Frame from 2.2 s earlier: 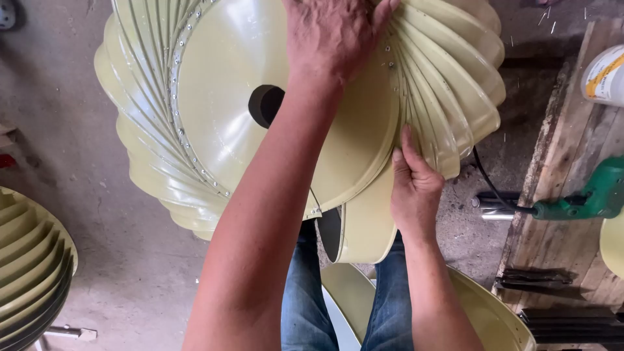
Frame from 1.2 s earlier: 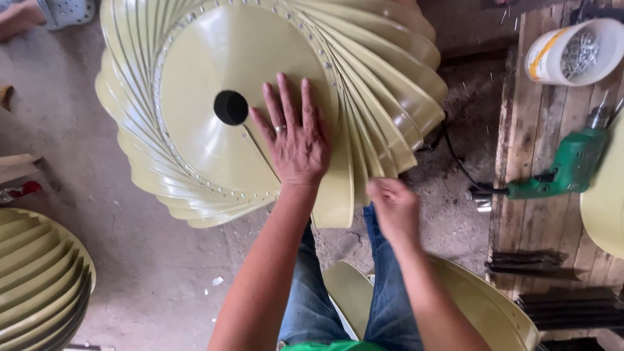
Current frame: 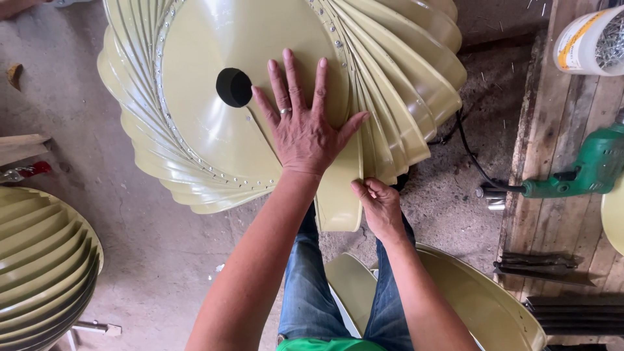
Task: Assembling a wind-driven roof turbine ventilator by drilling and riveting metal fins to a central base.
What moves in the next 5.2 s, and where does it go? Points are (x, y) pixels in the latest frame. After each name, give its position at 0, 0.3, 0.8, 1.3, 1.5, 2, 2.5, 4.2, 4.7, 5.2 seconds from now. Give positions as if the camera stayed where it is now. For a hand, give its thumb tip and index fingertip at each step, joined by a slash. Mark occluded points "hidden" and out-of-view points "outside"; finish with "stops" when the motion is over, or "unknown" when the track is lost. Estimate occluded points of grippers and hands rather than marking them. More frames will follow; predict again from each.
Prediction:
green electric drill: (591, 168) (591, 168) (595, 173) outside outside (404, 101) (393, 94) (323, 102) (327, 107) (333, 104)
curved yellow metal fin: (339, 193) (347, 183) stops
left hand: (365, 116)/(322, 60) (349, 104)/(307, 61) (332, 94)/(304, 58) (339, 98)/(300, 62) (332, 103)/(294, 67) (321, 108)/(286, 73) (320, 111)/(287, 76) (324, 99)/(294, 66) stops
right hand: (355, 186)/(353, 191) (486, 182)/(484, 182) (575, 176)/(566, 181) outside/(602, 220) outside (413, 149)/(427, 73) (397, 134)/(405, 65) (325, 151)/(329, 61) (326, 149)/(325, 59) (327, 149)/(324, 57)

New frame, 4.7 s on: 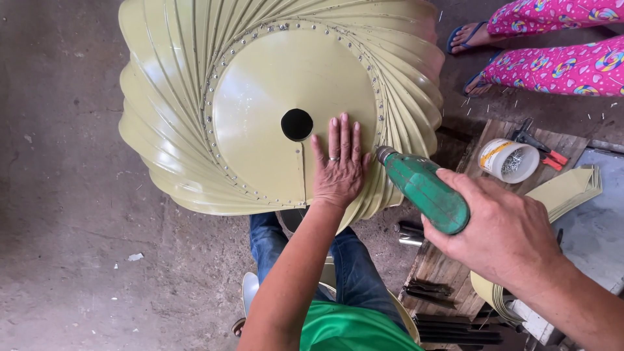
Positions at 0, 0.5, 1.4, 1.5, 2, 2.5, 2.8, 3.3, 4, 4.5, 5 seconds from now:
green electric drill: (427, 191) (427, 188) (425, 186) (421, 182) (422, 176) (523, 259) (473, 264) (455, 242) (457, 228) stops
curved yellow metal fin: hidden hidden hidden hidden hidden hidden hidden hidden hidden (467, 295) (397, 301)
left hand: (368, 153)/(355, 121) (369, 153)/(355, 121) (366, 152)/(353, 120) (366, 152)/(353, 120) (366, 151)/(353, 118) (369, 160)/(354, 126) (378, 167)/(363, 133) (359, 163)/(351, 135) (383, 157)/(362, 121) (384, 155)/(370, 121) (380, 157)/(367, 124)
right hand: (430, 220)/(443, 169) (427, 219)/(442, 168) (426, 216)/(437, 166) (424, 215)/(436, 164) (424, 205)/(439, 158) (524, 273)/(524, 255) (490, 272)/(472, 254) (473, 261)/(451, 255) (467, 272)/(454, 269) (506, 176)/(490, 180) (451, 87)/(436, 101)

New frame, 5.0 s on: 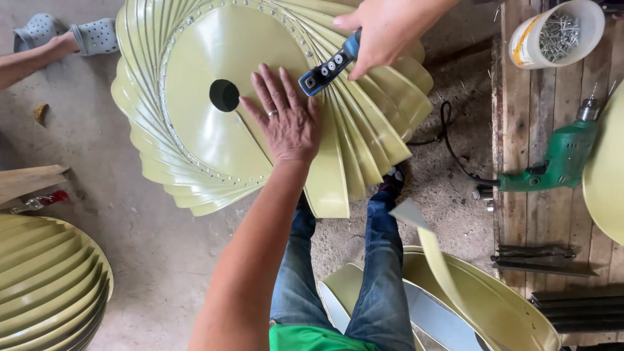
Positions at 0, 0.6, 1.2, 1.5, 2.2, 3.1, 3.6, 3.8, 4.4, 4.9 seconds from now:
curved yellow metal fin: (449, 278) (492, 229) (377, 211) (369, 214) (343, 206) (313, 192) (293, 184) (291, 178) stops
left hand: (312, 97)/(279, 70) (307, 97)/(275, 68) (307, 100)/(275, 69) (306, 99)/(274, 69) (271, 211)/(276, 215) (251, 176)/(268, 176) (247, 175)/(263, 172) (250, 171)/(261, 167) stops
right hand: outside/(369, 9) (461, 258)/(446, 251) (388, 260)/(382, 271) (370, 252)/(371, 243) (346, 233)/(371, 207) (322, 195)/(348, 169) (307, 163)/(326, 136) (303, 156)/(322, 127) (303, 153)/(321, 127) (300, 150)/(321, 122)

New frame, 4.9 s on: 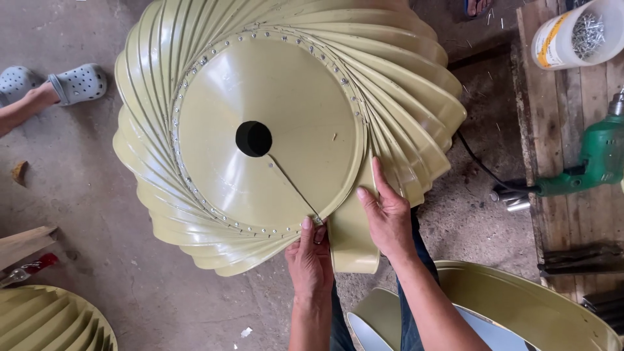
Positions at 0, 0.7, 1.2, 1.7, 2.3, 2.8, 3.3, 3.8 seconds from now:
curved yellow metal fin: (353, 226) (358, 212) (353, 200) (359, 193) (341, 204) (331, 204) (330, 208) (339, 200)
left hand: (306, 220)/(315, 219) (285, 48)/(256, 26) (311, 25)/outside (307, 29)/outside (302, 34)/outside (292, 31)/(251, 0) (290, 32)/(250, 1) (274, 39)/(264, 28)
right hand: (360, 191)/(377, 158) (365, 173)/(372, 138) (359, 172)/(367, 139) (374, 187)/(383, 157) (354, 175)/(364, 148) (349, 170)/(356, 143) (348, 171)/(357, 143) (352, 168)/(361, 139)

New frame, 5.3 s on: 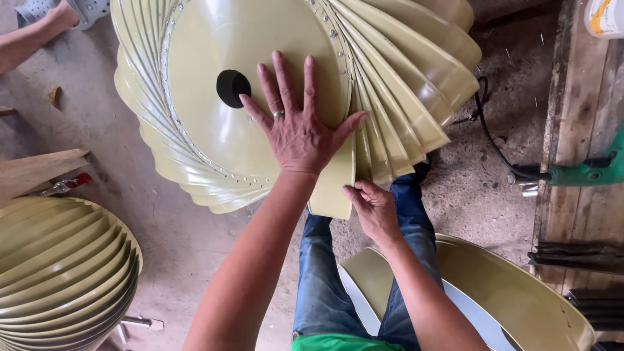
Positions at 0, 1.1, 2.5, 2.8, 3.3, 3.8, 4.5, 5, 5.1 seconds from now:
green electric drill: (603, 168) outside (316, 126) (310, 119) (228, 102) (222, 114) (225, 102) (229, 98) (229, 106)
curved yellow metal fin: (333, 183) (342, 210) stops
left hand: (365, 114)/(308, 56) (311, 75)/(273, 48) (295, 95)/(263, 69) (294, 94)/(263, 68) (298, 89)/(265, 65) stops
right hand: (345, 191)/(345, 191) outside/(620, 156) (357, 173)/(376, 85) (351, 169)/(369, 80) (290, 157)/(295, 65) (295, 178)/(294, 88) (292, 168)/(294, 75) (296, 167)/(296, 76) (297, 171)/(295, 75)

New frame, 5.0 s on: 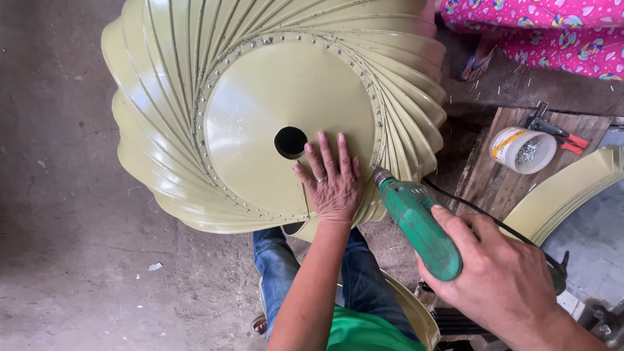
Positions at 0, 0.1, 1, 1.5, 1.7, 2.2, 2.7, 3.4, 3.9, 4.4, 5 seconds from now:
green electric drill: (422, 227) (422, 232) (422, 228) (425, 226) (423, 228) (419, 222) (420, 227) (550, 297) (510, 249) (511, 241) (511, 241)
left hand: (353, 159)/(338, 135) (353, 159)/(338, 135) (352, 158)/(338, 135) (352, 158)/(337, 134) (352, 157)/(338, 134) (352, 157)/(336, 133) (352, 156)/(337, 132) (352, 164)/(336, 142) (364, 175)/(344, 146) (358, 179)/(335, 148) (364, 160)/(340, 134)
right hand: (424, 259)/(436, 211) (424, 262)/(437, 210) (423, 262)/(436, 209) (421, 256)/(435, 205) (423, 259)/(435, 208) (416, 251)/(430, 204) (412, 249)/(426, 200) (527, 288)/(523, 268) (497, 248)/(480, 232) (489, 267)/(461, 258) (495, 180)/(470, 178)

